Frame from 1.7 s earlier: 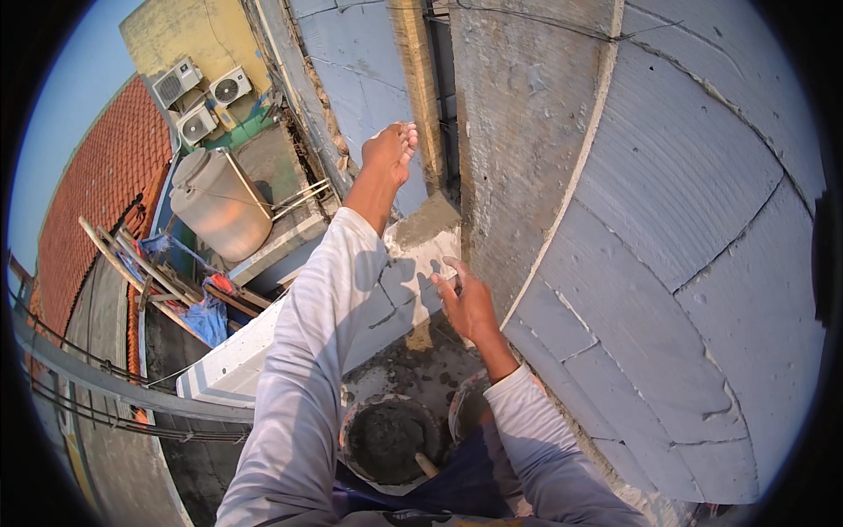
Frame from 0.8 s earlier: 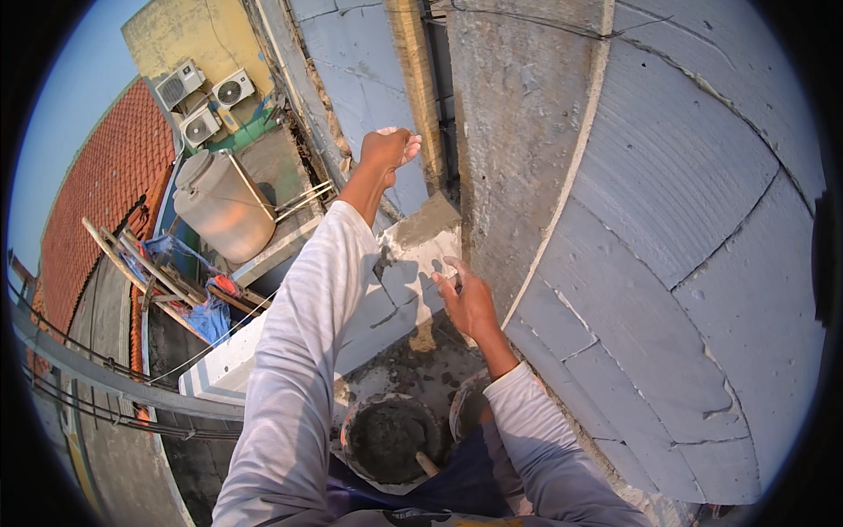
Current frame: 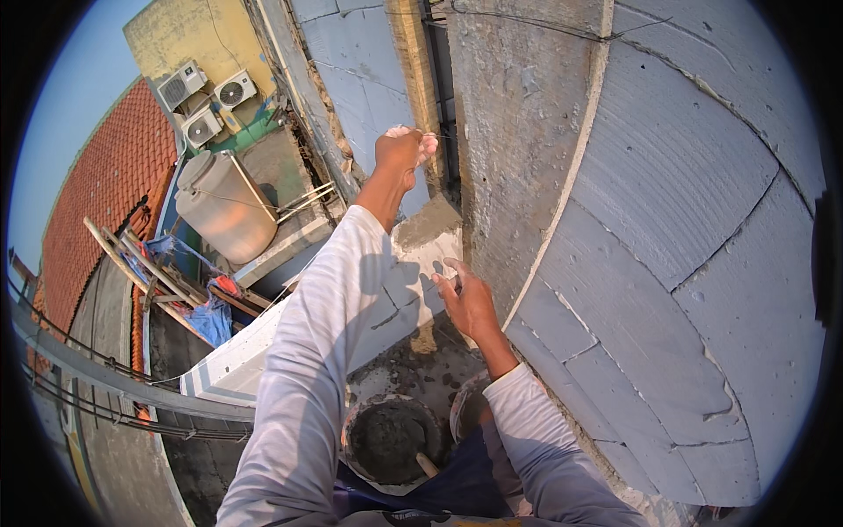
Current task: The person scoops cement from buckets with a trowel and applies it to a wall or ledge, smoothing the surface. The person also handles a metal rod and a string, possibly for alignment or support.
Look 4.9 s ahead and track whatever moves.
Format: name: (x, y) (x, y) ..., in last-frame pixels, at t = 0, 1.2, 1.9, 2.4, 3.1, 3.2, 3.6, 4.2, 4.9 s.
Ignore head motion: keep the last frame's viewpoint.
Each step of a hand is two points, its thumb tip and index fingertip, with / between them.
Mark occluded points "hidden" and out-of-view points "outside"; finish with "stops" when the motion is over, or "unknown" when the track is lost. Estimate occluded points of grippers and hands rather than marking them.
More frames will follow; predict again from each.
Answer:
thin white string: (270, 303) (276, 274) (270, 260) (272, 233) (305, 212) (291, 202) (254, 313) (263, 392) (306, 419)
left hand: (419, 134)/(417, 130) (453, 135)/(457, 139) (452, 133)/(456, 131) (452, 133)/(455, 131) (432, 132)/(433, 133) (434, 129)/(435, 129) (347, 132)/(346, 128) (405, 253)/(404, 252) (494, 273)/(504, 265)
right hand: (436, 278)/(449, 263) (458, 271)/(466, 260) (460, 270)/(468, 260) (462, 270)/(467, 259) (438, 265)/(442, 253) (440, 266)/(444, 255) (442, 270)/(447, 258) (416, 275)/(414, 272) (500, 277)/(497, 286)

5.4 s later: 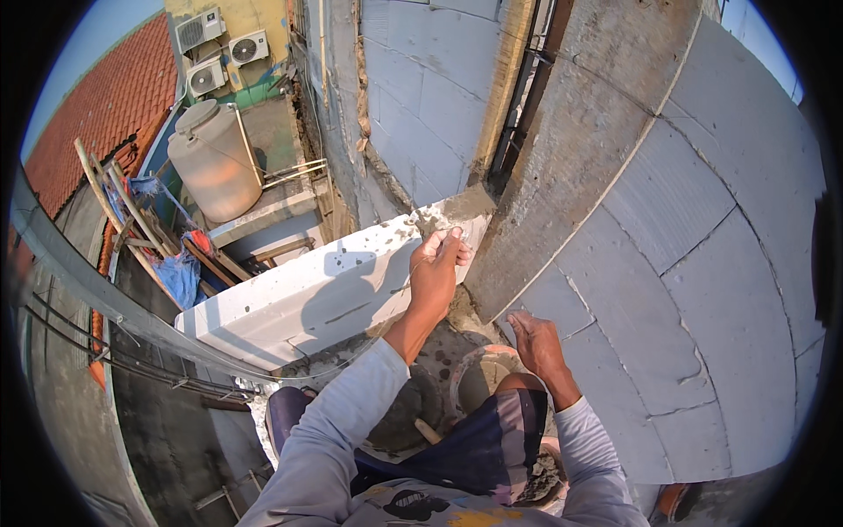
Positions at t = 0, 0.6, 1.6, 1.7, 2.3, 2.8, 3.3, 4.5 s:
thin white string: (316, 369) (255, 364) (206, 295) (221, 300) (342, 208) (333, 207) (355, 201) (371, 213)
left hand: (457, 230)/(464, 239) (434, 217)/(438, 232) (388, 120)/(394, 132) (392, 125)/(397, 137) (444, 126)/(438, 141) (454, 121)/(449, 137) (464, 115)/(463, 128) (520, 160)/(526, 163)
right hand: (512, 321)/(511, 319) (517, 302)/(513, 306) (555, 381)/(550, 392) (537, 434)/(534, 443) (501, 480)/(495, 487) (500, 481)/(494, 489) (491, 484)/(487, 491) (486, 485)/(484, 487)

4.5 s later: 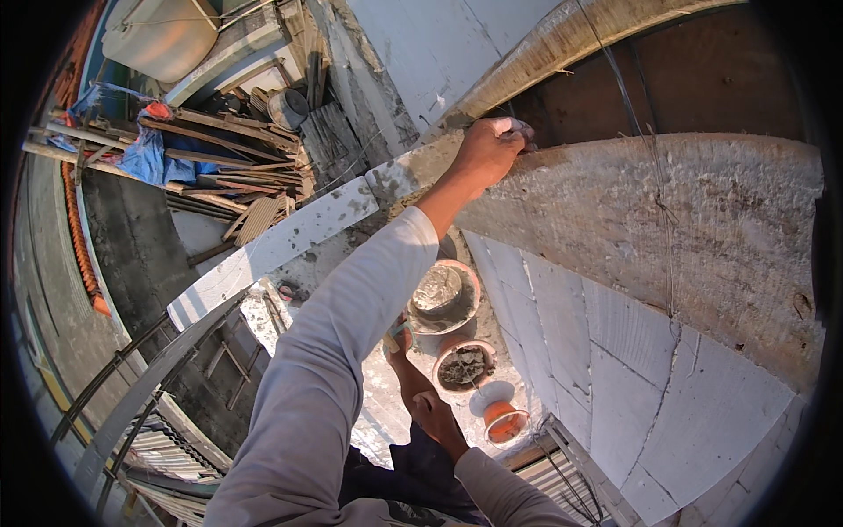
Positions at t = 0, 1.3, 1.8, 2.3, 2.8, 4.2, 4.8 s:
thin white string: (320, 194) (319, 259) (313, 273) (311, 276) (313, 270) (329, 279) (319, 257)
left hand: (522, 140)/(530, 137) (502, 117)/(511, 124) (479, 81)/(481, 69) (492, 73)/(494, 63) (475, 69)/(478, 70) (487, 87)/(490, 89) (506, 95)/(508, 97)
right hand: (419, 400)/(419, 397) (550, 117)/(556, 115) (554, 116)/(553, 112) (558, 111)/(560, 106) (569, 128)/(575, 124) (559, 134)/(564, 135) (548, 137)/(568, 136)

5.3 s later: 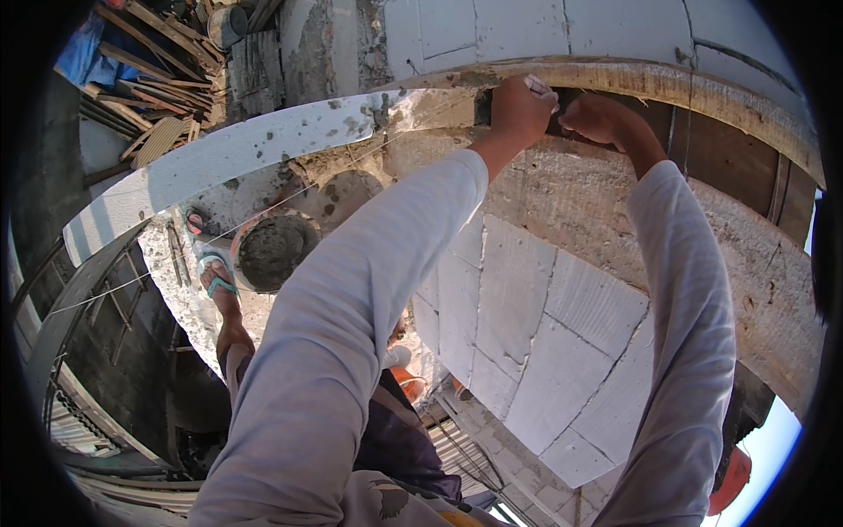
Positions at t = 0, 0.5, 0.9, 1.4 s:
thin white string: (292, 196) (287, 189) (285, 167) (281, 142)
left hand: (554, 97)/(550, 101) (552, 115)/(544, 114) (562, 103)/(559, 111) (559, 98)/(556, 105)

